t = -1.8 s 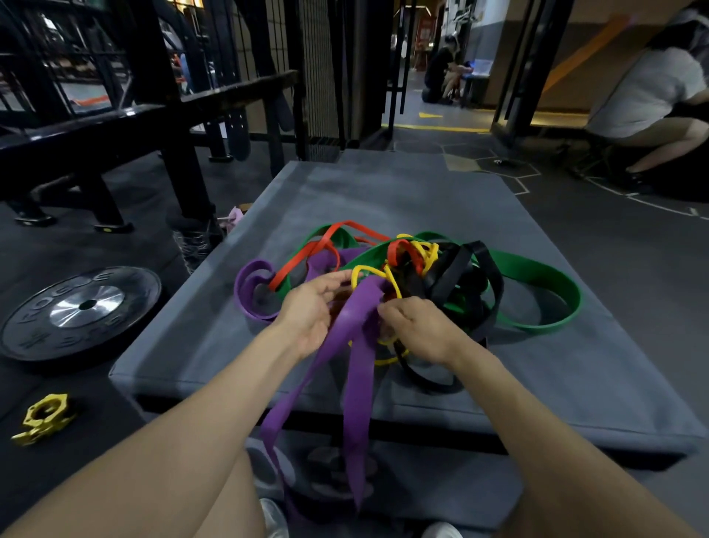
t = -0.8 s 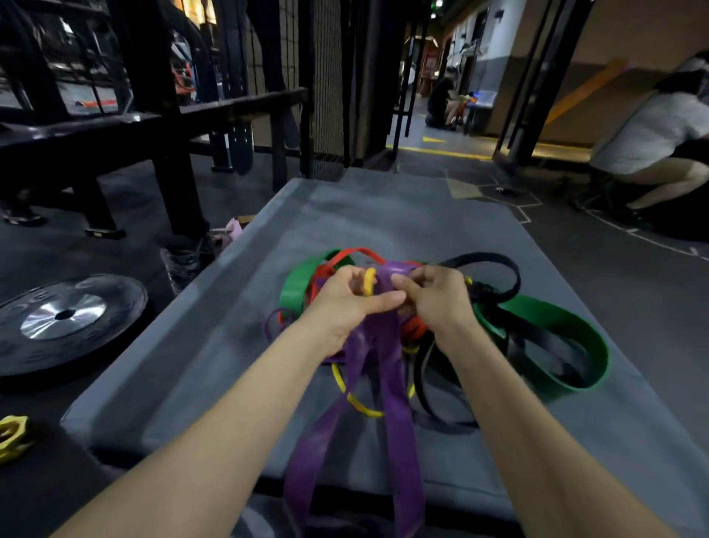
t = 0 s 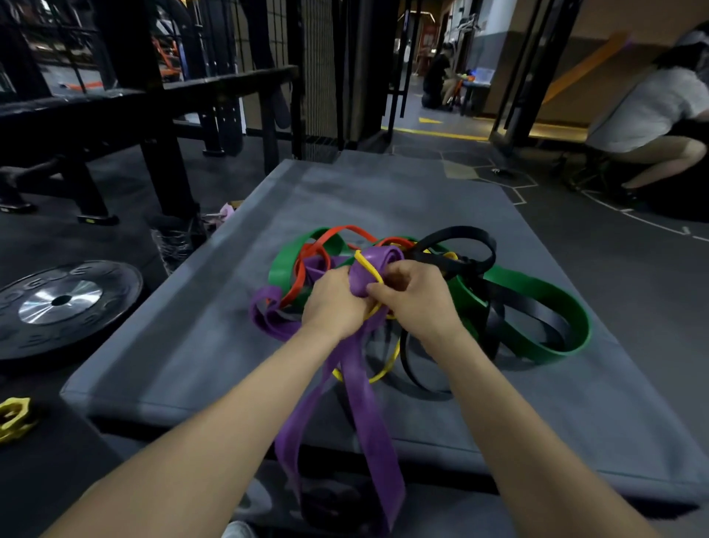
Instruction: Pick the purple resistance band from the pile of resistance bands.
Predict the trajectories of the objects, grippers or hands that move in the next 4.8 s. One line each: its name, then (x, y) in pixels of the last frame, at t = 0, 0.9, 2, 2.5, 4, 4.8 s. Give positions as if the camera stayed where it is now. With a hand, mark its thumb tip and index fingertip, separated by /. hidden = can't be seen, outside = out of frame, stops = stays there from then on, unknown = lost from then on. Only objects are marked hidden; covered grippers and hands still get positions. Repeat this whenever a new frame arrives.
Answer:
purple resistance band: (352, 349) (348, 317) (381, 303) (398, 295) (293, 268) (309, 286)
thin yellow resistance band: (377, 305) (371, 305) (378, 314) (401, 334) (365, 317) (365, 323)
left hand: (376, 294)/(371, 288) (293, 230)/(310, 246) (388, 288)/(369, 300) (412, 319)/(389, 302) (253, 215)/(244, 223) (314, 322)/(338, 291)
right hand: (364, 288)/(366, 287) (408, 294)/(422, 285) (401, 238)/(420, 265) (406, 215)/(429, 245) (408, 302)/(392, 302) (391, 316)/(376, 313)

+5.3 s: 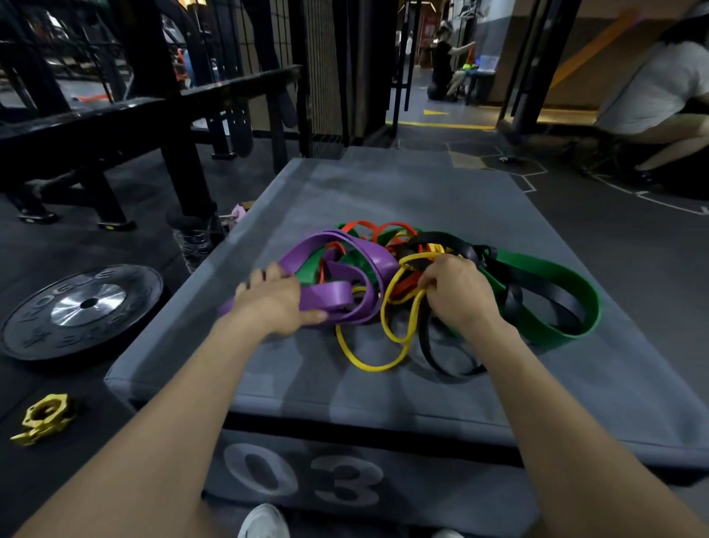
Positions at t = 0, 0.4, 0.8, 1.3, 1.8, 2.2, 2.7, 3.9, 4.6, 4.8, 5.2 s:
purple resistance band: (327, 291) (295, 292) (282, 290) (333, 278) (324, 285) (324, 268) (322, 284) (294, 218) (317, 214) (289, 235) (286, 264)
thin yellow resistance band: (397, 311) (409, 304) (410, 298) (424, 280) (418, 287) (404, 309) stops
wide green resistance band: (515, 286) (515, 286) (515, 286) (515, 286) (515, 286) (515, 286) (515, 286) (515, 286) (437, 243) (449, 197) (483, 187)
left hand: (322, 309)/(291, 285) (380, 258)/(401, 232) (385, 270)/(369, 262) (368, 181)/(365, 187) (347, 211)/(342, 219) (344, 169)/(348, 168) (318, 236)/(311, 228) (312, 187)/(323, 147) (318, 184)/(334, 143) (292, 195)/(314, 178) (285, 200)/(310, 192)
right hand: (437, 285)/(416, 284) (440, 281)/(427, 270) (412, 275)/(419, 238) (458, 250)/(449, 236) (427, 237)/(421, 218) (380, 241)/(378, 229) (415, 212)/(412, 216) (388, 192)/(370, 169) (399, 207)/(396, 197) (420, 140)/(423, 126) (488, 94)/(499, 87)

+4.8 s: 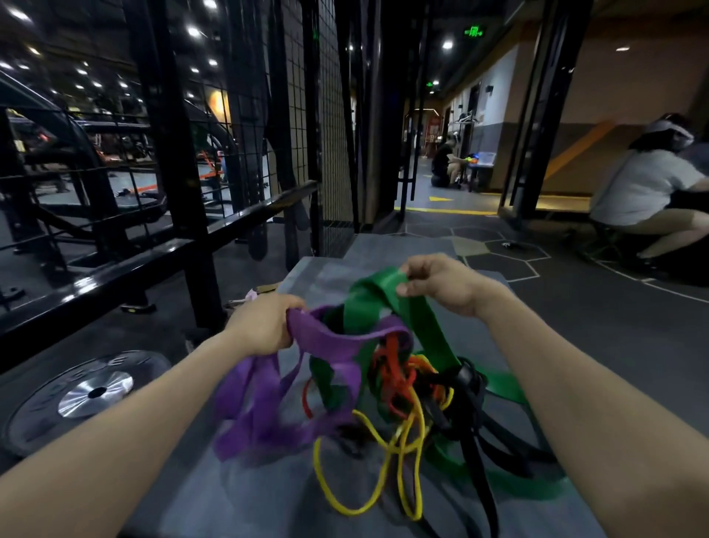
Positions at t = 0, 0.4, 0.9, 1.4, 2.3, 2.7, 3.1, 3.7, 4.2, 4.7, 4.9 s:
purple resistance band: (282, 372) (279, 394) (283, 380) (283, 355) (268, 378) (239, 392) (244, 398) (267, 379) (255, 396) (268, 363) (269, 344)
orange resistance band: (390, 375) (390, 375) (390, 375) (390, 375) (336, 399) (342, 369) (372, 362) (377, 401) (387, 391) (406, 364) (393, 400)
wide green resistance band: (427, 338) (458, 327) (460, 365) (444, 368) (440, 396) stops
left hand: (288, 335)/(309, 317) (283, 335)/(306, 323) (309, 347)/(305, 326) (280, 315)/(290, 284) (271, 328)/(280, 284) (252, 351)/(254, 330) (242, 353)/(238, 343) (269, 333)/(273, 312) (273, 348)/(271, 328) (269, 308)/(258, 290) (269, 278)/(259, 261)
right hand: (397, 294)/(398, 286) (455, 254)/(461, 252) (440, 316)/(446, 309) (372, 330)/(374, 308) (320, 367)/(316, 372) (347, 302)/(345, 309) (412, 273)/(407, 283) (389, 376)/(397, 369) (332, 326)/(342, 342) (400, 299)/(400, 315) (384, 361)/(406, 374)

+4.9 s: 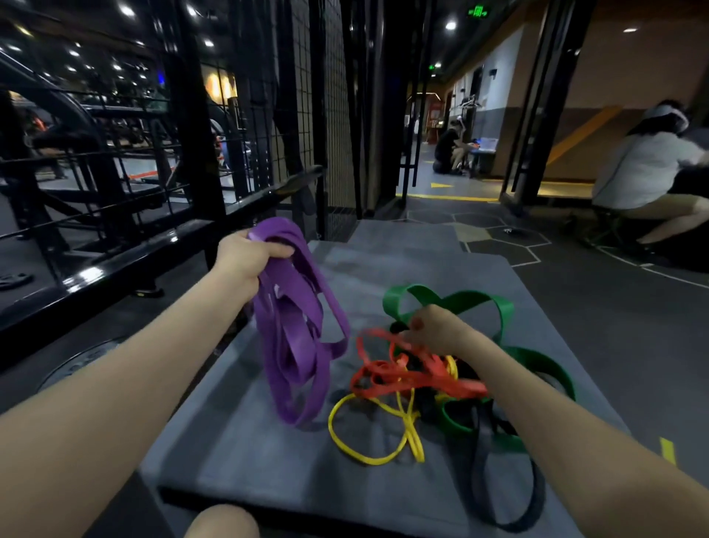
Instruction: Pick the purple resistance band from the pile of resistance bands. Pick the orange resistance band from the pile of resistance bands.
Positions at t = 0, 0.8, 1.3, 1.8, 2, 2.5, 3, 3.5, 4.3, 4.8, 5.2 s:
purple resistance band: (294, 316) (332, 203) (332, 281) (334, 278) (344, 275) (330, 290) stops
orange resistance band: (404, 372) (409, 353) (409, 353) (409, 353) (409, 353) (399, 388) (397, 376) (356, 357) (303, 343) (315, 380) (306, 375)
left hand: (293, 255)/(283, 238) (325, 165)/(316, 156) (310, 276)/(302, 278) (316, 271)/(310, 270) (334, 272)/(330, 275) (390, 381)/(389, 365) (395, 398)/(390, 393) (319, 336)/(331, 344) (241, 335)/(257, 336) (265, 359)/(249, 343) (360, 389)/(372, 343)
right hand: (400, 332)/(421, 344) (347, 217)/(348, 195) (340, 293)/(344, 268) (351, 286)/(350, 273) (368, 284)/(370, 279) (406, 359)/(400, 357) (398, 372)/(406, 388) (383, 377)/(388, 353) (364, 379)/(369, 355) (367, 388)/(370, 378) (406, 403)/(412, 369)

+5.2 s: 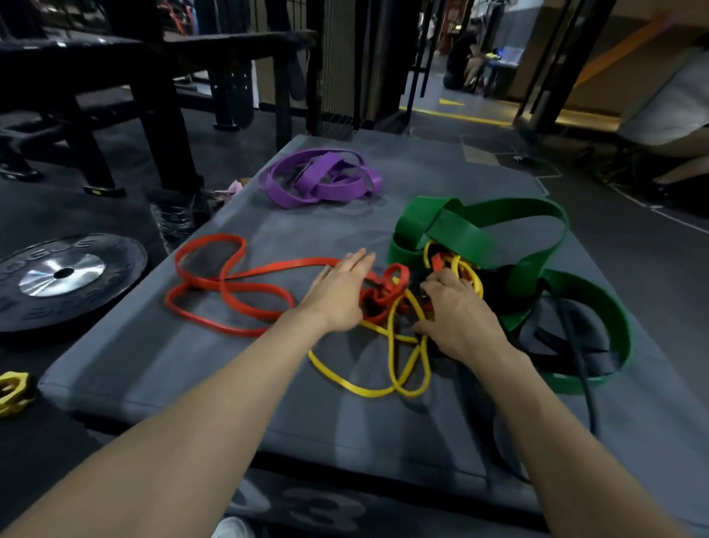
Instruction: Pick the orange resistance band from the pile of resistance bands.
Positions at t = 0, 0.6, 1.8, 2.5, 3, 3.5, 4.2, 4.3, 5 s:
orange resistance band: (282, 283) (322, 283) (309, 250) (285, 278) (306, 292) (360, 263) (327, 271) (324, 272) (285, 296)
thin yellow resistance band: (399, 338) (399, 332) (397, 338) (409, 331) (415, 330) (436, 273) (404, 267) (393, 277) (373, 289)
left hand: (352, 304)/(372, 249) (343, 287)/(330, 289) (293, 171)/(310, 193) (259, 217)/(272, 235) (402, 300)/(398, 269) (392, 170)/(399, 190) (298, 161)/(313, 172) (305, 152)/(307, 186) (297, 208)/(297, 231)
right hand: (411, 325)/(422, 284) (448, 297)/(431, 282) (433, 267)/(430, 234) (401, 302)/(395, 294) (400, 281)/(398, 269) (489, 257)/(469, 207) (458, 230)/(454, 245) (448, 235)/(452, 242) (420, 250)/(434, 270)

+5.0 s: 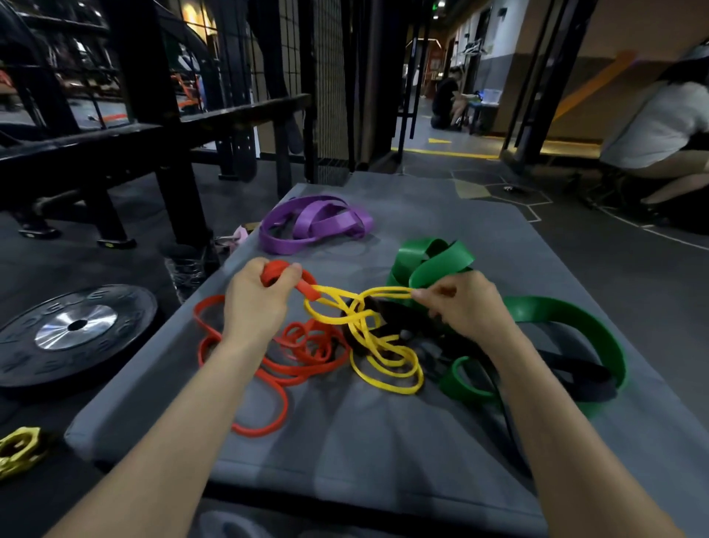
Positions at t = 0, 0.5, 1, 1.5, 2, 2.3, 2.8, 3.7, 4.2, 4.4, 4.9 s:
orange resistance band: (290, 338) (286, 346) (291, 342) (297, 346) (300, 347) (298, 345) (287, 347) (283, 341) (271, 337) (267, 333) (275, 330)
thin yellow resistance band: (371, 327) (361, 323) (356, 316) (375, 309) (378, 315) (383, 299) (359, 318) (382, 288) (366, 320) (344, 316) (442, 258)
black resistance band: (515, 366) (515, 366) (515, 366) (515, 366) (515, 366) (515, 366) (515, 366) (515, 366) (515, 366) (515, 366) (465, 302)
left hand: (299, 259)/(299, 278) (293, 278)/(288, 284) (291, 254)/(294, 259) (291, 260)/(291, 287) (269, 241)/(279, 261) (247, 231)/(261, 249) (241, 232)/(258, 250) (212, 222)/(222, 235) (226, 215)/(239, 222) (234, 205)/(255, 206) (257, 208)/(273, 224)
right hand: (412, 288)/(427, 306) (371, 246)/(354, 249) (343, 353)/(367, 321) (407, 282)/(412, 265) (397, 315)/(395, 290) (429, 272)/(425, 259) (407, 361)/(407, 346) (446, 282)/(449, 277) (379, 296)/(381, 260) (304, 296)/(324, 250) (426, 160)/(430, 161)

